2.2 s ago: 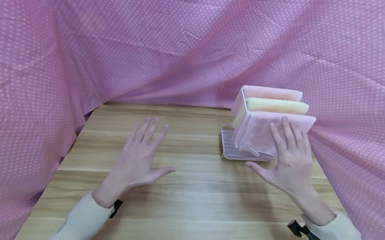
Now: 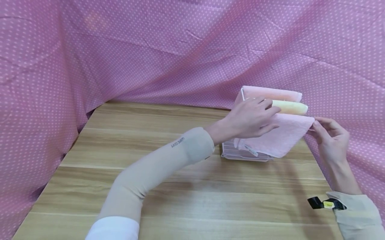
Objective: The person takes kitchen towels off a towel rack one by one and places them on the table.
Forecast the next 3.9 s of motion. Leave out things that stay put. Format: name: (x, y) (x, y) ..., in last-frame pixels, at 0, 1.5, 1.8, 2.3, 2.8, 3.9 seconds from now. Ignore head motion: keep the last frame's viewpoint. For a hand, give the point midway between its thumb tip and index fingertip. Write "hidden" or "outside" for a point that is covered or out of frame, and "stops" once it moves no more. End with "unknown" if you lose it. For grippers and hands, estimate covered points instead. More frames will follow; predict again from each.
pink towel with white label: (276, 134) (273, 133) (270, 127) (270, 121) (274, 115) (281, 95)
left hand: (273, 119) (274, 117) (272, 109) (269, 101) (270, 93) (279, 67)

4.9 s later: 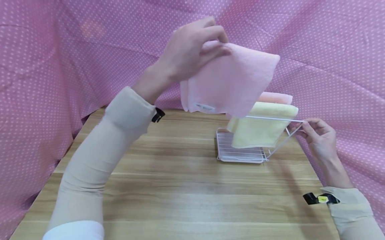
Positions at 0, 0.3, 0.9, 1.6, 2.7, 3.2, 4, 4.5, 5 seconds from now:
pink towel with white label: (227, 79) (207, 84) (167, 106) (138, 123) (88, 149) (78, 163) (90, 152) (94, 151) (96, 150)
left hand: (225, 49) (201, 54) (157, 78) (127, 107) (79, 138) (70, 150) (82, 134) (94, 133) (100, 131)

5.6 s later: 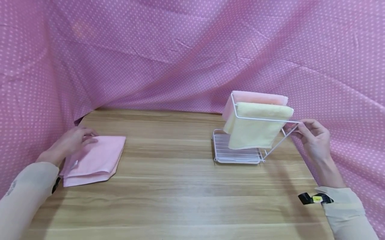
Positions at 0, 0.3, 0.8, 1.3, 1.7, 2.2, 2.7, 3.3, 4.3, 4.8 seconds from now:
left hand: (96, 138) (102, 134) (134, 126) (169, 124) (195, 121) (225, 112) (253, 104) (261, 105) (262, 110) (262, 110)

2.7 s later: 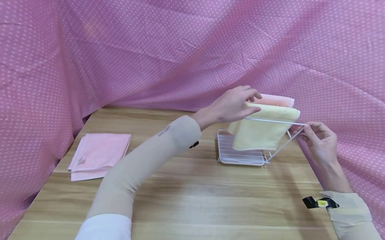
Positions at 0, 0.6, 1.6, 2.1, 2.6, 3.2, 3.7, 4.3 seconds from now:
yellow towel: (264, 126) (264, 126) (265, 127) (264, 127) (264, 124) (266, 119) (267, 116) (269, 109)
left hand: (256, 105) (264, 106) (265, 111) (266, 111) (266, 106) (267, 100) (268, 96) (270, 87)

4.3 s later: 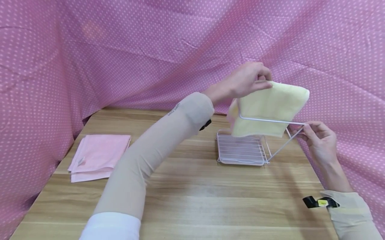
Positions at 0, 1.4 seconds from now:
yellow towel: (268, 109) (275, 88)
left hand: (268, 86) (270, 61)

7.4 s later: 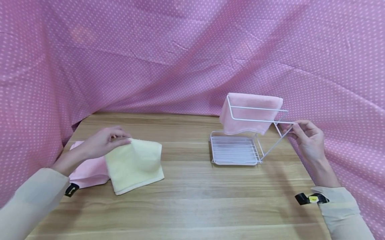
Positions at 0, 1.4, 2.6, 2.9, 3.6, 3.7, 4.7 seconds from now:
yellow towel: (135, 165) (141, 161) stops
left hand: (129, 141) (142, 135) (142, 136) (142, 137) (146, 126) (148, 125) (190, 110)

